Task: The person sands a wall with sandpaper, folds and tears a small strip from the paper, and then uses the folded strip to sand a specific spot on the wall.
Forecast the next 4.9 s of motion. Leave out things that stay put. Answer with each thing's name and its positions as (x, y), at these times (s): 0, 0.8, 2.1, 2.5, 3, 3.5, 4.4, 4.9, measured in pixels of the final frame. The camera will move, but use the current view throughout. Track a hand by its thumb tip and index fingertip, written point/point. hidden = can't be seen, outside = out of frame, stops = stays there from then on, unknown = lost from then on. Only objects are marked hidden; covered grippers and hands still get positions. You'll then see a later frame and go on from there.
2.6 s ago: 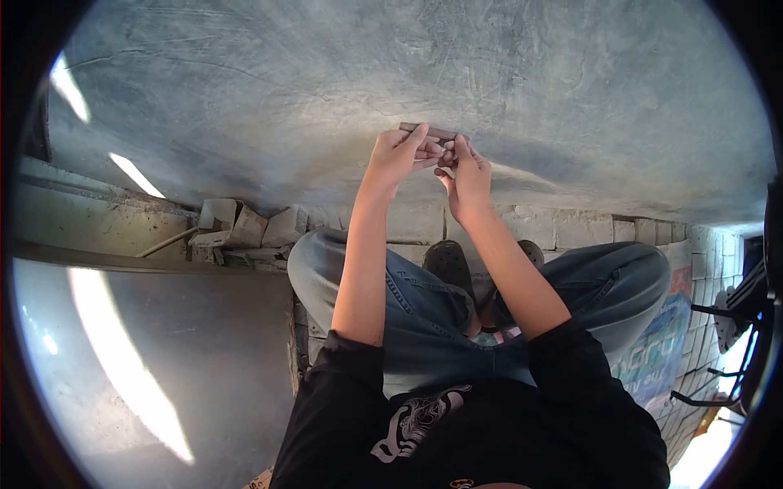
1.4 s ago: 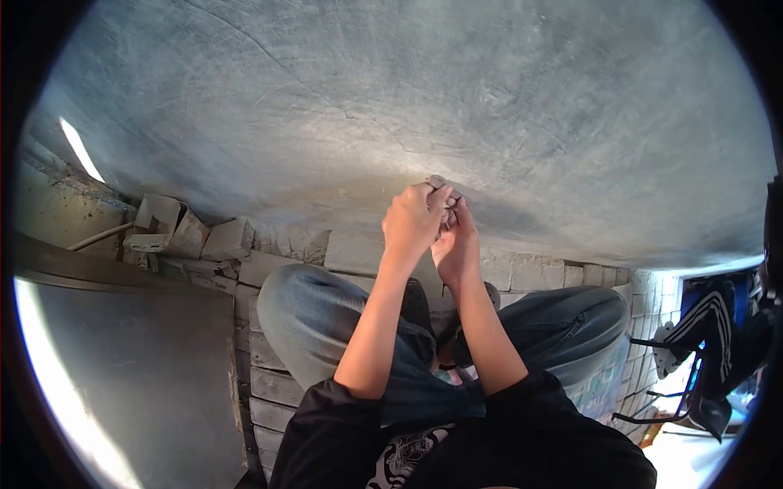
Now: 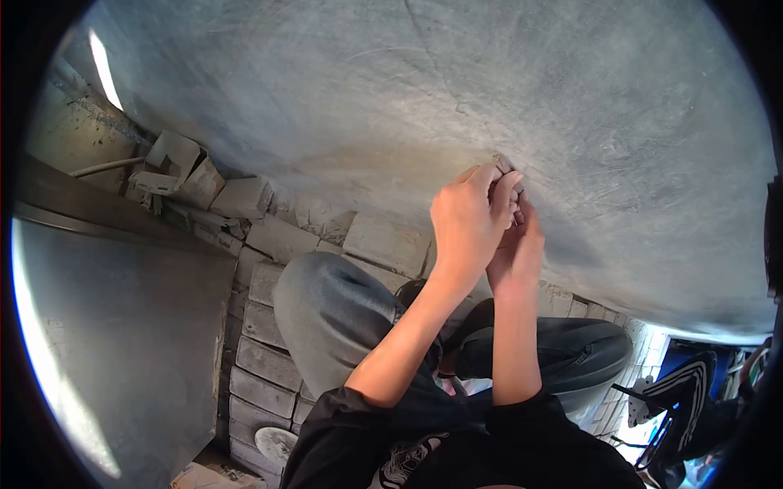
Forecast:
folded brown sandpaper: (509, 174) (531, 210) (536, 199) (526, 207) (524, 200) (521, 199) (529, 213) (524, 199)
left hand: (512, 178)/(503, 194) (534, 210)/(523, 219) (544, 207)/(534, 213) (527, 205)/(522, 211) (528, 205)/(520, 210) (526, 202)/(516, 209) (525, 216)/(514, 224) (523, 204)/(512, 212)
right hand: (524, 197)/(512, 191) (540, 223)/(529, 214) (546, 218)/(531, 213) (539, 219)/(527, 215) (540, 219)/(527, 212) (535, 217)/(519, 208) (533, 231)/(541, 224) (527, 222)/(532, 219)

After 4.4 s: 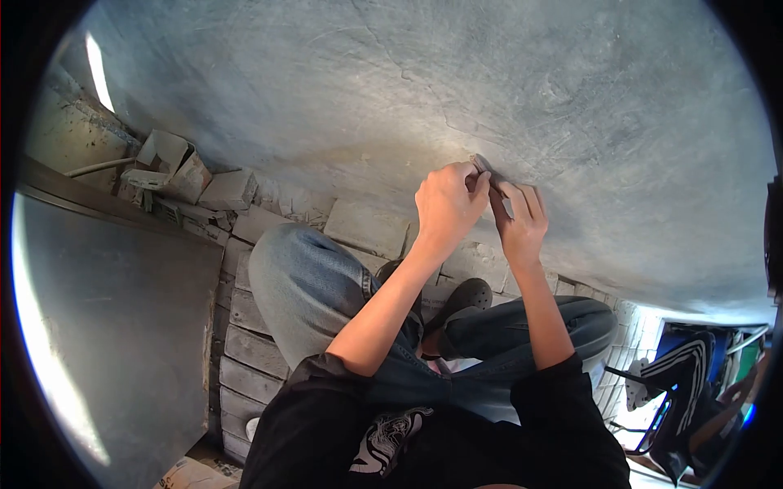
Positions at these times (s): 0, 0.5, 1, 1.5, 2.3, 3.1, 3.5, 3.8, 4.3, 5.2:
folded brown sandpaper: (489, 174) (483, 160) (487, 154) (488, 170) (488, 168) (481, 158) (473, 146) (463, 135) (471, 143) (484, 167)
left hand: (485, 176)/(475, 186) (481, 163)/(471, 173) (485, 159)/(480, 165) (482, 171)/(474, 178) (490, 168)/(482, 174) (484, 155)/(478, 159) (472, 140)/(470, 148) (458, 133)/(453, 147) (473, 141)/(473, 151) (476, 165)/(473, 175)
right hand: (496, 193)/(501, 183) (489, 184)/(493, 180) (490, 178)/(496, 174) (486, 187)/(490, 184) (504, 244)/(505, 241) (502, 263)/(508, 255) (497, 262)/(503, 254) stops

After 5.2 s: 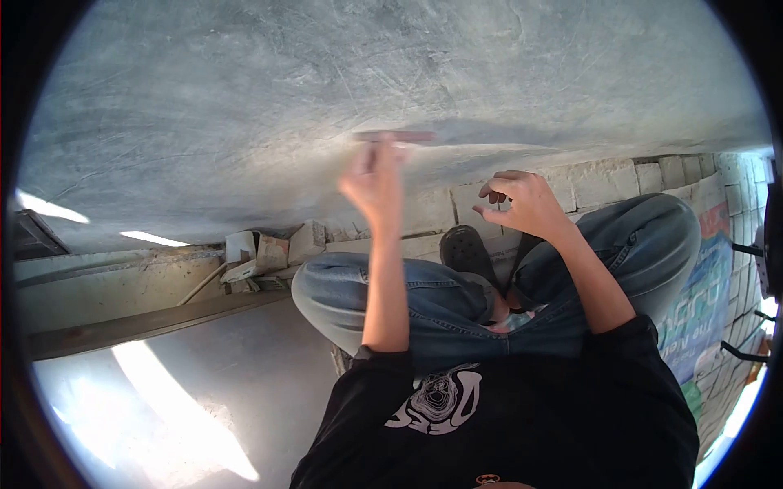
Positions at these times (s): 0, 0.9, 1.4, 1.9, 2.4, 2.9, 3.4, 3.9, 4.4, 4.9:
folded brown sandpaper: (395, 136) (439, 139) (436, 138) (438, 139) (432, 140) (424, 137) (362, 132) (398, 134) (424, 138) (413, 137)
left hand: (383, 141)/(392, 150) (429, 137)/(435, 148) (432, 138)/(433, 144) (429, 138)/(434, 142) (429, 138)/(436, 145) (425, 136)/(428, 148) (372, 132)/(376, 145) (395, 133)/(404, 143) (433, 141)/(426, 150) (420, 136)/(422, 148)
right hand: (484, 209)/(490, 196) (479, 214)/(487, 200) (476, 206)/(484, 197) (466, 134)/(459, 146) (462, 136)/(455, 145) (476, 206)/(473, 213) (477, 228)/(475, 230) (470, 230)/(470, 232) (485, 185)/(483, 187) (502, 171)/(499, 172)

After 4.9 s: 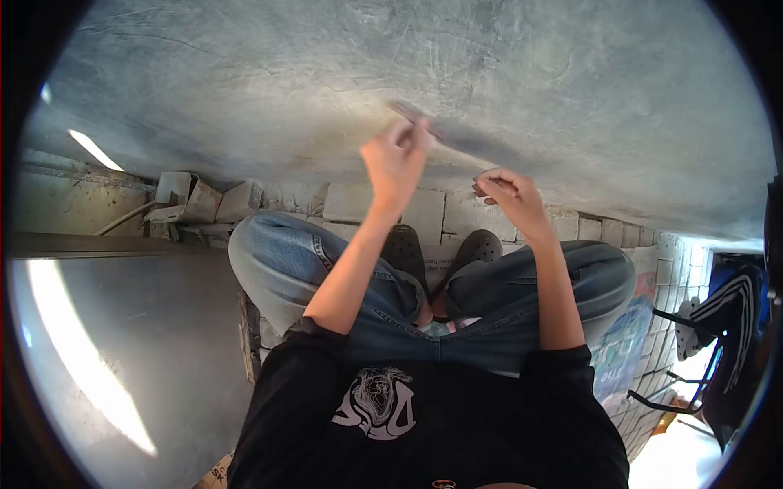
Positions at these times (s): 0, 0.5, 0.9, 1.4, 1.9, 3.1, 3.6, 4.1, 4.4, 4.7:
folded brown sandpaper: (416, 121) (402, 110) (402, 107) (389, 100) (430, 131) (409, 115) (409, 117) (409, 123) (379, 106) (376, 117)
left hand: (425, 123)/(419, 134) (411, 115)/(405, 127) (421, 116)/(416, 128) (397, 100)/(398, 115) (433, 131)/(426, 141) (408, 107)/(407, 124) (415, 115)/(413, 128) (413, 116)/(411, 130) (387, 101)/(389, 114) (379, 111)/(380, 122)
right hand: (482, 181)/(477, 181) (477, 190)/(472, 189) (469, 194)/(469, 193) (469, 198)/(469, 193) (465, 196)/(462, 194) (457, 207)/(463, 201) (469, 212)/(479, 206) (469, 227)/(478, 223) (460, 231)/(470, 224) (659, 188)/(671, 163)

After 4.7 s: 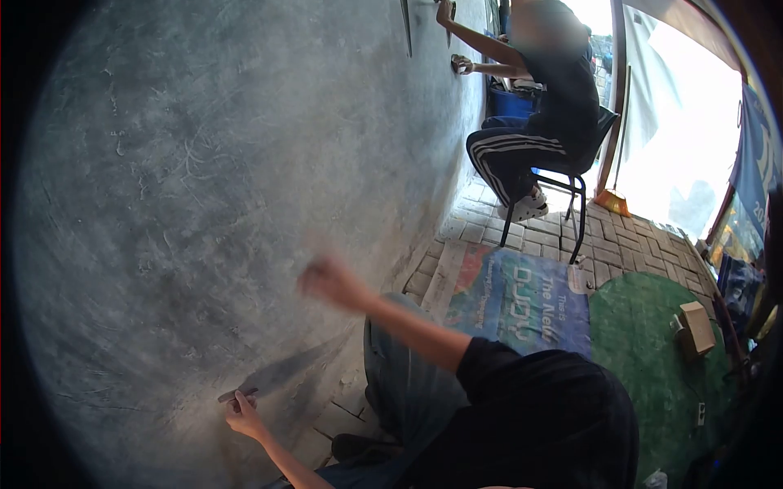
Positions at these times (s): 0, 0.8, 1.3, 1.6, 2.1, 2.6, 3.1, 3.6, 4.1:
folded brown sandpaper: (237, 395) (254, 384) (280, 377) (285, 378) stops
left hand: (235, 391)/(242, 396) (252, 382)/(256, 387) (282, 375)/(281, 381) (285, 374)/(283, 377) (289, 375)/(286, 378) (290, 374)/(287, 375) (287, 378)/(282, 373) (287, 379)/(282, 374) (289, 371)/(286, 375)
right hand: (304, 282)/(301, 268) (303, 367)/(297, 360) (302, 381)/(302, 377) (307, 383)/(305, 381) (301, 376)/(298, 371) stops

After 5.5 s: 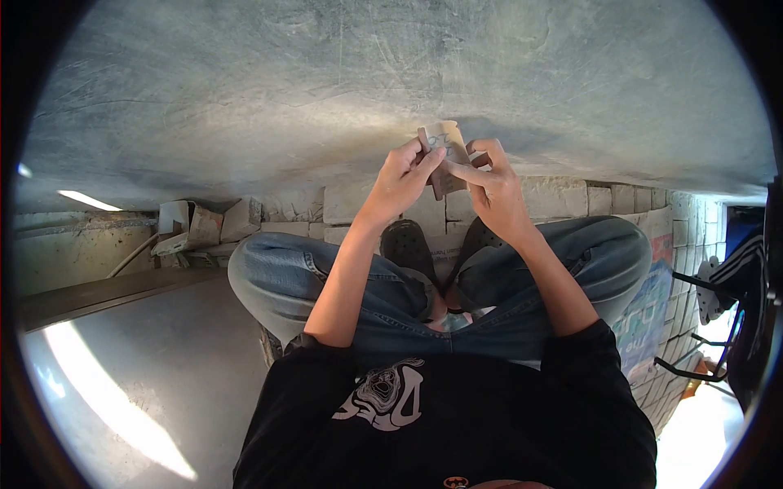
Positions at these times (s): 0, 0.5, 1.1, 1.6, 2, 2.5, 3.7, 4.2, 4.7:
folded brown sandpaper: (445, 158) (443, 155) (442, 154) (442, 153) (445, 152) (444, 148) (454, 149) (453, 158) (453, 174)
left hand: (443, 152)/(447, 153) (429, 152)/(433, 148) (430, 157)/(426, 159) (434, 153)/(422, 156) (439, 151)/(429, 154) (444, 153)/(437, 146) (440, 151)/(439, 145) (441, 154)/(443, 148) (445, 175)/(442, 153)
right hand: (474, 181)/(447, 166) (476, 167)/(459, 150) (472, 177)/(458, 164) (469, 178)/(459, 165) (454, 185)/(467, 172) (465, 178)/(469, 165) (473, 171)/(483, 142) (477, 170)/(484, 143) (465, 176)/(459, 157)

